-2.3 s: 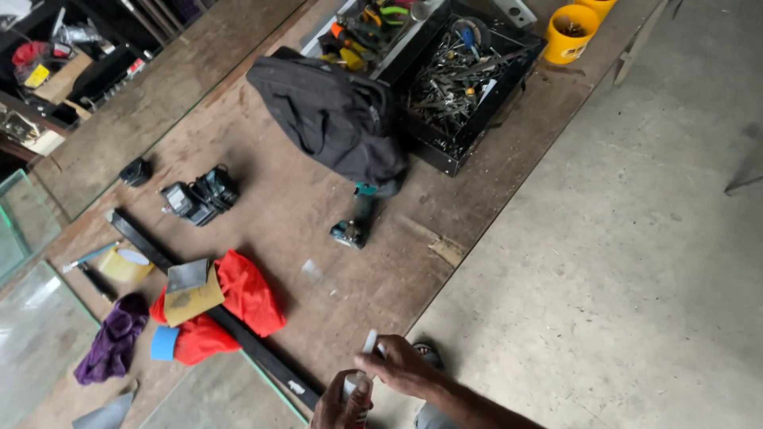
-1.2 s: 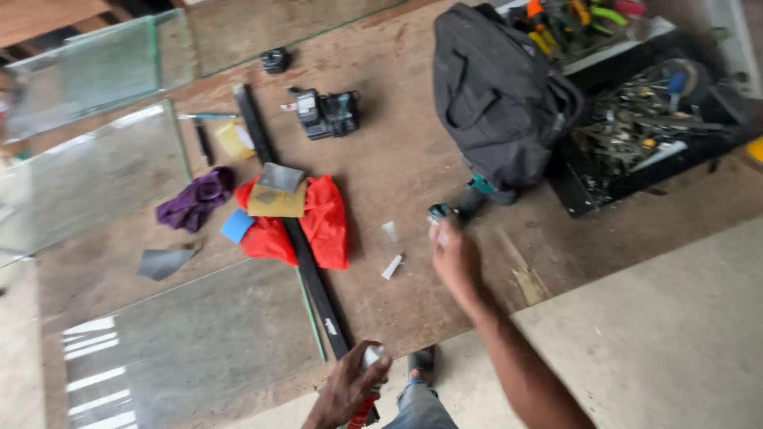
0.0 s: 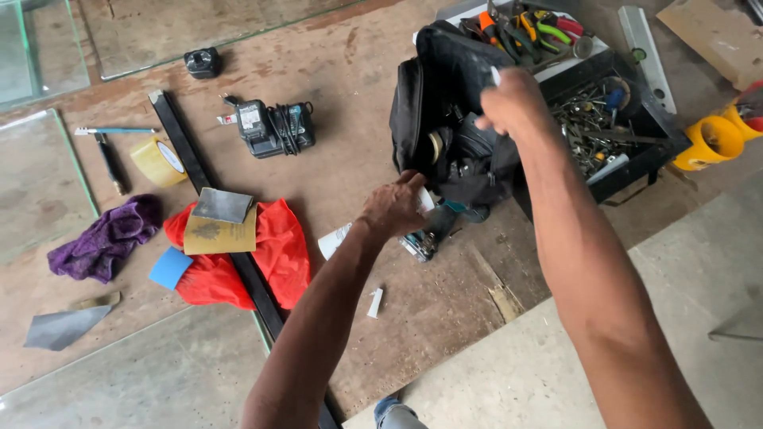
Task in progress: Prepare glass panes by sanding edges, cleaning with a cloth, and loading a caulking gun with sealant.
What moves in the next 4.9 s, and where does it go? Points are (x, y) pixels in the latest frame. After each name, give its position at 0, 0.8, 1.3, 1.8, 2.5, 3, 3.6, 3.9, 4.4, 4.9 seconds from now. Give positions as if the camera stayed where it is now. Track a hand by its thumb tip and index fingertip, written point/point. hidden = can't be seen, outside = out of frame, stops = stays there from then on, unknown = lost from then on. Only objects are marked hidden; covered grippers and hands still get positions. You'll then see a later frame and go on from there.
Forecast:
red and white sealant tube: (376, 223) (384, 212) (409, 216) (283, 395) outside outside outside outside outside outside
metal caulking gun: hidden (472, 111) (525, 20) (330, 327) (152, 427) (132, 424) outside stops
black tool bag: (459, 119) (462, 133) (442, 125) (471, 118) stops
long white nozzle: (495, 76) (586, 45) (707, 2) hidden hidden hidden outside outside outside outside
left hand: (426, 217)/(426, 188) (430, 199)/(429, 159) (436, 189)/(423, 148) (226, 324)/(288, 301) outside outside outside outside outside outside
right hand: (490, 99)/(490, 105) (485, 110)/(486, 109) outside outside/(346, 405) outside outside outside outside outside outside

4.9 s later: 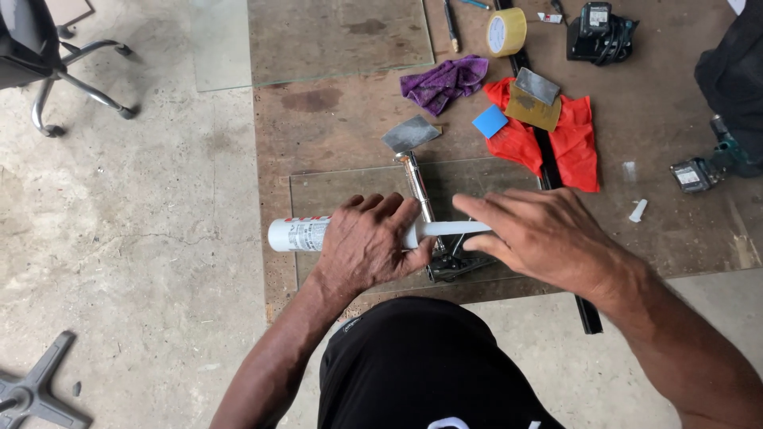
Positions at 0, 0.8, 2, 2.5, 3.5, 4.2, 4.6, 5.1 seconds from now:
red and white sealant tube: (343, 235) (346, 220) (384, 261) (385, 231) (500, 191) (518, 199) stops
metal caulking gun: (426, 214) (426, 214) (426, 214) (426, 214) (448, 220) (519, 104) (422, 163) (413, 153)
long white nozzle: (459, 228) (448, 226) (454, 243) (457, 204) (470, 139) (476, 134) stops
left hand: (434, 238)/(411, 217) (435, 243)/(419, 202) (439, 272)/(423, 239) (437, 224)/(423, 202) (441, 218)/(426, 215) (510, 153)/(433, 94) (408, 190)/(351, 173) (431, 174)/(419, 172)
right hand: (466, 237)/(459, 213) (448, 233)/(462, 222) (457, 235)/(454, 231) (456, 212)/(460, 185) (501, 226)/(515, 193) (477, 183)/(484, 159) (435, 218)/(435, 186) (443, 221)/(449, 237)

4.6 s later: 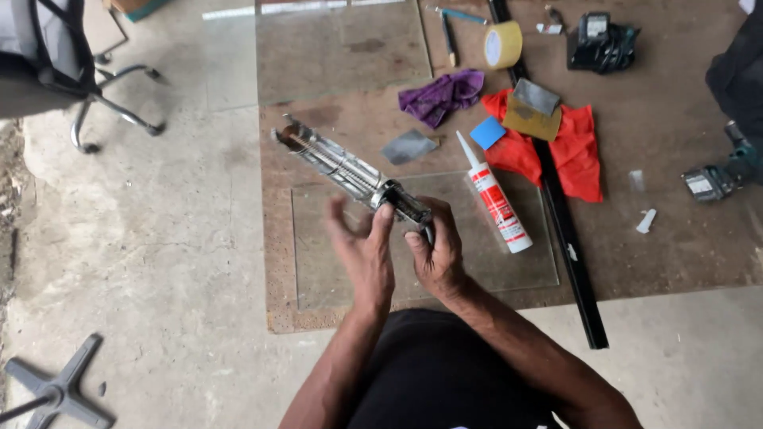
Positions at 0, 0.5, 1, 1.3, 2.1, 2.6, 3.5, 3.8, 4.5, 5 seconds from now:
red and white sealant tube: (498, 209) (498, 209) (498, 209) (498, 209) (496, 202) (441, 177) (409, 125) (348, 99) (347, 98) (340, 135)
metal caulking gun: (367, 185) (382, 171) (386, 169) (370, 161) (340, 111) (399, 134) (436, 192) (394, 165) (405, 181) (401, 195)
long white nozzle: (466, 148) (466, 148) (466, 148) (466, 148) (475, 148) (400, 74) (370, 46) (298, 37) (274, 53) (255, 65)
left hand: (389, 206)/(337, 190) (416, 190)/(406, 188) (412, 199)/(400, 182) (392, 172)/(390, 177) (335, 128)/(357, 135) (406, 164)/(418, 162) (431, 167)/(434, 162) (395, 140)/(389, 137) (402, 151)/(402, 147) (400, 167)/(400, 162)
right hand: (413, 233)/(416, 202) (433, 235)/(439, 251) (429, 252)/(422, 269) (442, 265)/(448, 270) (495, 236)/(515, 210) (446, 231)/(471, 194) (461, 193)/(461, 163) (566, 312)/(521, 282) (518, 304)/(481, 306) (486, 263)/(471, 252)

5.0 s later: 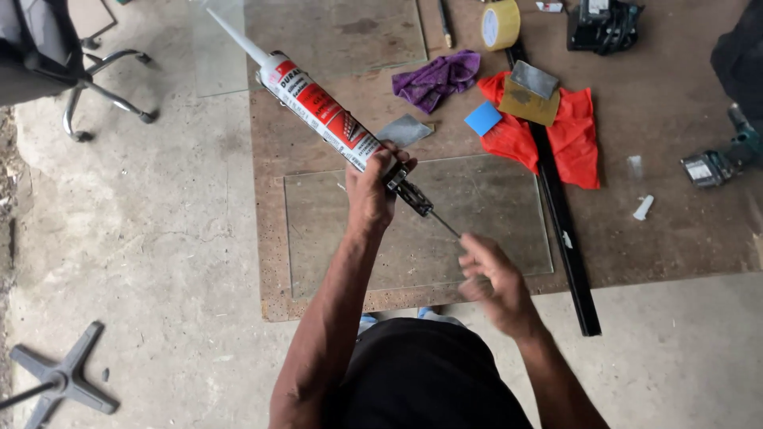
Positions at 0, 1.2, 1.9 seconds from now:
red and white sealant tube: (328, 113) (401, 141) (456, 149)
metal caulking gun: (391, 176) (456, 218) (493, 228)
long white nozzle: (236, 36) (344, 61) (423, 58)
left hand: (390, 148)/(391, 143) (459, 185)/(458, 187) (492, 197)/(488, 195)
right hand: (477, 248)/(463, 236) (517, 309)/(498, 278) (530, 330)/(544, 286)

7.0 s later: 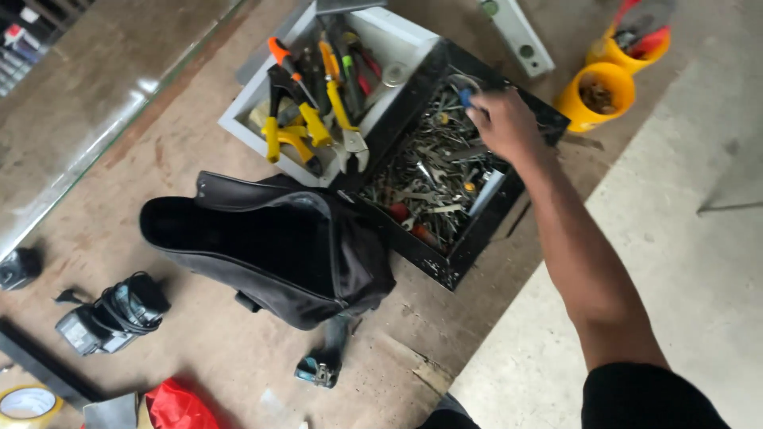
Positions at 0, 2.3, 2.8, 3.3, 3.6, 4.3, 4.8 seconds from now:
red and white sealant tube: hidden hidden (153, 418) (216, 349) (244, 341) (222, 350) (236, 342)
metal caulking gun: hidden hidden outside (297, 388) (304, 371) (298, 388) (308, 383)
black tool bag: (280, 250) (280, 250) (266, 254) (270, 246) (294, 237) (300, 257) (324, 240)
long white nozzle: hidden hidden (23, 396) (117, 307) (172, 313) (148, 325) (164, 313)
right hand: (470, 110)/(468, 99) (360, 286)/(355, 210) (332, 331)/(322, 244) (305, 356)/(295, 337) (318, 279)/(299, 276) (344, 272)/(321, 212) (321, 211)/(317, 193)

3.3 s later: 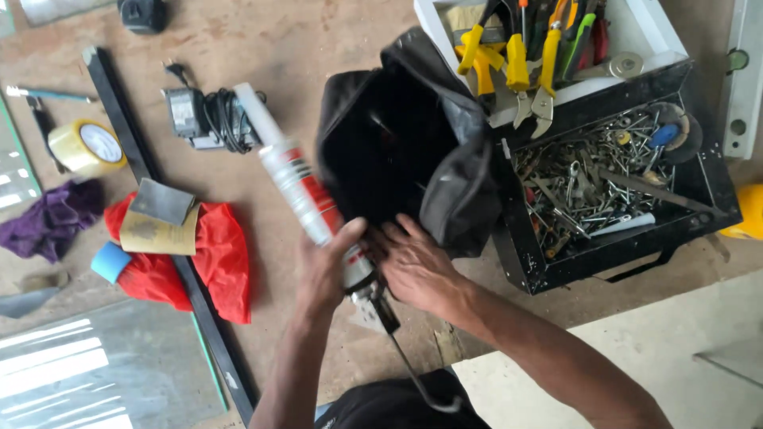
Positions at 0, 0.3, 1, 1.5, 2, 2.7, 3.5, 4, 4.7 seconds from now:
red and white sealant tube: (312, 209) (321, 215) (297, 210) (305, 211) (290, 248) (198, 399) outside outside outside
metal caulking gun: (364, 286) (359, 273) (346, 284) (348, 284) (346, 314) outside outside outside outside
black tool bag: (408, 149) (427, 154) (417, 175) (428, 172) (462, 138) (415, 165) stops
long white nozzle: (256, 113) (277, 149) (248, 146) (260, 144) (222, 188) (91, 351) outside outside outside
left hand: (355, 229)/(338, 221) (356, 221)/(346, 217) (334, 231)/(319, 228) (343, 234)/(332, 227) (326, 258)/(312, 259) (224, 402)/(220, 394) outside outside outside
right hand: (382, 264)/(379, 242) (428, 206)/(411, 192) (451, 215)/(458, 147) (434, 145)/(438, 124) (459, 118)/(464, 113) (406, 236)/(398, 218) outside outside outside

